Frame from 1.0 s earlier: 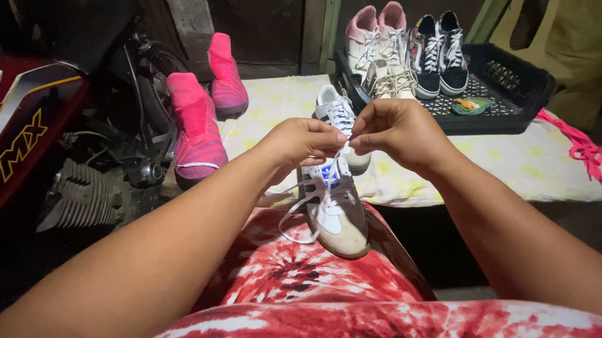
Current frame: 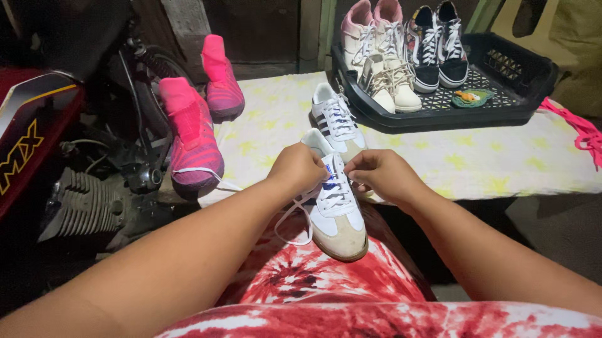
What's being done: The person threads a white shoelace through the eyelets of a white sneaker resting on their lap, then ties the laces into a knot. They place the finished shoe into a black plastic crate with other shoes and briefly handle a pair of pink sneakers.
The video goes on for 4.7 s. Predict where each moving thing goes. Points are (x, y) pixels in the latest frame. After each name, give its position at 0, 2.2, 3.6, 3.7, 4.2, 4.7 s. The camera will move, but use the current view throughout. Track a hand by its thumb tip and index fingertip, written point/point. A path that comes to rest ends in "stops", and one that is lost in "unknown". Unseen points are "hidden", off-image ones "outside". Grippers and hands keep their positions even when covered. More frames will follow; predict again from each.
white shoelace: (331, 188) (374, 154) (344, 171) (344, 171) (340, 187) (342, 180)
left hand: (325, 177)/(321, 177) (286, 146)/(289, 153) (325, 155)/(325, 157) (324, 151)/(325, 154) (332, 160)/(335, 163) (328, 163)/(330, 168)
right hand: (352, 177)/(347, 174) (567, 43)/(582, 33) (370, 166)/(371, 173) (376, 159)/(371, 163) (351, 170)/(357, 193) (390, 152)/(390, 166)

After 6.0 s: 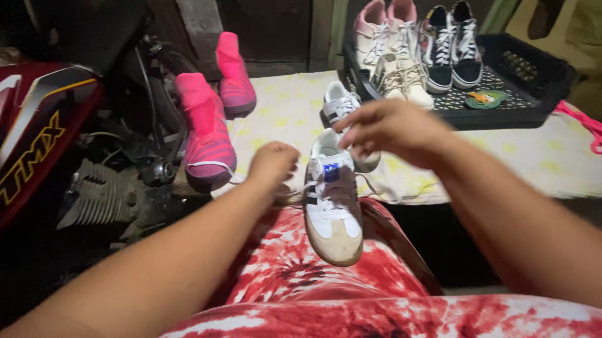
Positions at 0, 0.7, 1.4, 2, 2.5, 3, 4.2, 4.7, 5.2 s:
white shoelace: (329, 191) (329, 189) (329, 190) (330, 190) (322, 189) (292, 163) (316, 191) (317, 188) (321, 188)
left hand: (297, 152)/(297, 155) (323, 180)/(313, 184) (322, 181)/(314, 183) (322, 181)/(319, 180) (313, 173)/(312, 175) (191, 152)/(189, 153) (301, 187)/(297, 173) (301, 173)/(301, 179) (313, 178)/(305, 181)
right hand: (351, 135)/(339, 130) (331, 173)/(328, 169) (327, 174)/(325, 166) (334, 172)/(330, 163) (331, 176)/(327, 168) (352, 169)/(346, 167) (324, 183)/(324, 174) (321, 180)/(325, 175) (331, 175)/(335, 175)

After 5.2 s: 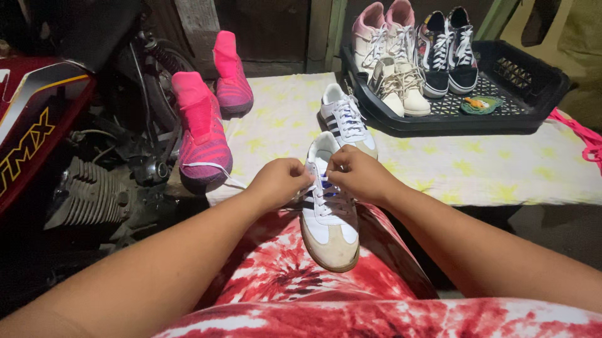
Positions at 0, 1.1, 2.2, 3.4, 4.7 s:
white shoelace: (320, 191) (322, 190) (348, 144) (355, 139) (312, 134)
left hand: (311, 180)/(303, 182) (306, 201)/(299, 193) (318, 73)/(319, 73) (363, 124)/(362, 133) (295, 128)/(294, 141)
right hand: (330, 178)/(333, 178) (357, 173)/(340, 156) (426, 31)/(418, 30) (499, 10)/(488, 7) (420, 109)/(418, 113)

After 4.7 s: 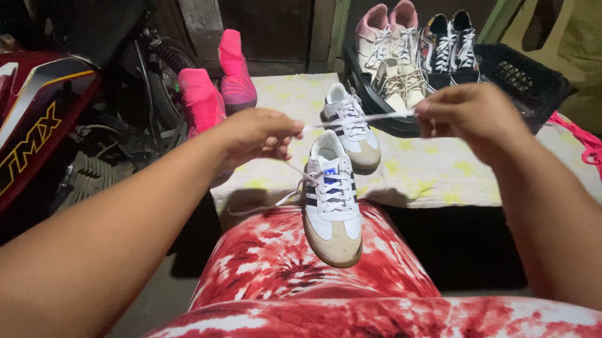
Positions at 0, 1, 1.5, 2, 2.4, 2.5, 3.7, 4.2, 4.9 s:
white shoelace: (315, 131) (319, 166) (326, 164) (335, 171) (328, 186) (328, 187) (331, 189) (339, 178) (375, 156)
left hand: (298, 125)/(297, 138) (289, 184)/(290, 195) (299, 177)/(301, 182) (352, 144)/(354, 149) (322, 161)/(319, 165) (321, 166)/(317, 168) (333, 174)/(338, 175) (327, 161)/(323, 167) (352, 195)/(322, 158)
right hand: (422, 108)/(420, 112) (398, 124)/(406, 138) (397, 116)/(407, 135) (360, 133)/(367, 151) (357, 155)/(357, 161) (352, 163)/(351, 166) (344, 178)/(343, 174) (386, 162)/(384, 164) (518, 71)/(517, 69)

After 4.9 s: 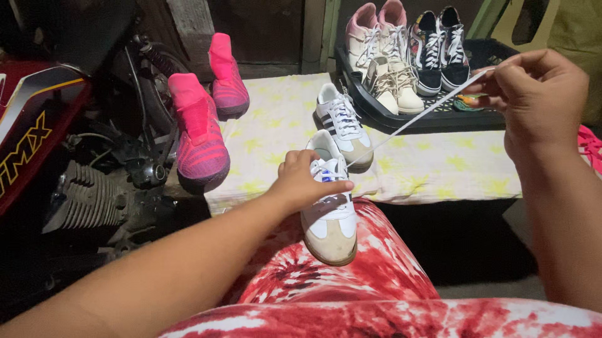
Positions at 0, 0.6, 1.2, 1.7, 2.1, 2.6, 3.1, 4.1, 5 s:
white shoelace: (367, 153) (371, 150) (366, 157) (368, 155) (370, 153) (370, 164) (357, 144) (349, 143) (343, 138)
left hand: (346, 193)/(316, 157) (336, 197)/(309, 158) (293, 164)/(295, 157) (318, 164)/(316, 156) (328, 183)/(322, 166) (296, 164)/(293, 159) (349, 159)/(356, 146) (389, 101)/(384, 114) (374, 78)/(381, 91)
right hand: (503, 64)/(502, 62) (543, 63)/(552, 47) (553, 38)/(554, 38) (509, 27)/(508, 36) (519, 20)/(512, 35) (412, 69)/(408, 67) outside/(448, 1) (397, 91)/(383, 93) (444, 65)/(432, 72)

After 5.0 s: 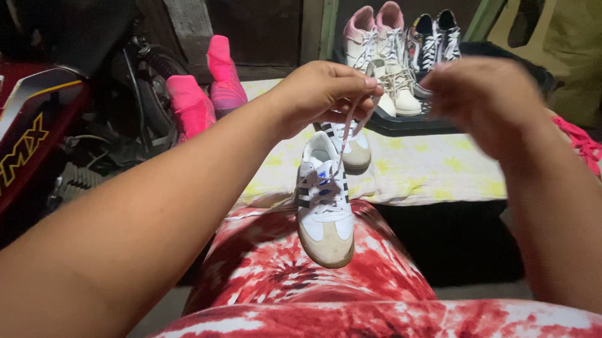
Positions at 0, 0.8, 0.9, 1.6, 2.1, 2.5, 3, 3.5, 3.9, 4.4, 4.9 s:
white shoelace: (343, 141) (341, 156) (341, 157) (348, 162) (320, 178) (322, 192) (323, 192) (322, 194) (320, 192) (311, 178) (279, 165)
left hand: (374, 81)/(381, 94) (381, 135)/(379, 146) (380, 135)/(379, 147) (370, 134)/(377, 146) (286, 143)/(286, 146) (319, 178)/(300, 180) (317, 177)/(307, 180) (317, 178)/(307, 181) (311, 177)/(308, 179) (284, 168)/(287, 170) (166, 150)/(177, 157)
right hand: (443, 69)/(431, 75) (414, 122)/(399, 120) (424, 114)/(407, 113) (420, 71)/(402, 77) (330, 144)/(328, 150) (326, 162)/(326, 157) (324, 176)/(324, 173) (324, 174)/(327, 177) (323, 174)/(321, 174) (328, 168)/(329, 176) (338, 154)/(329, 163)

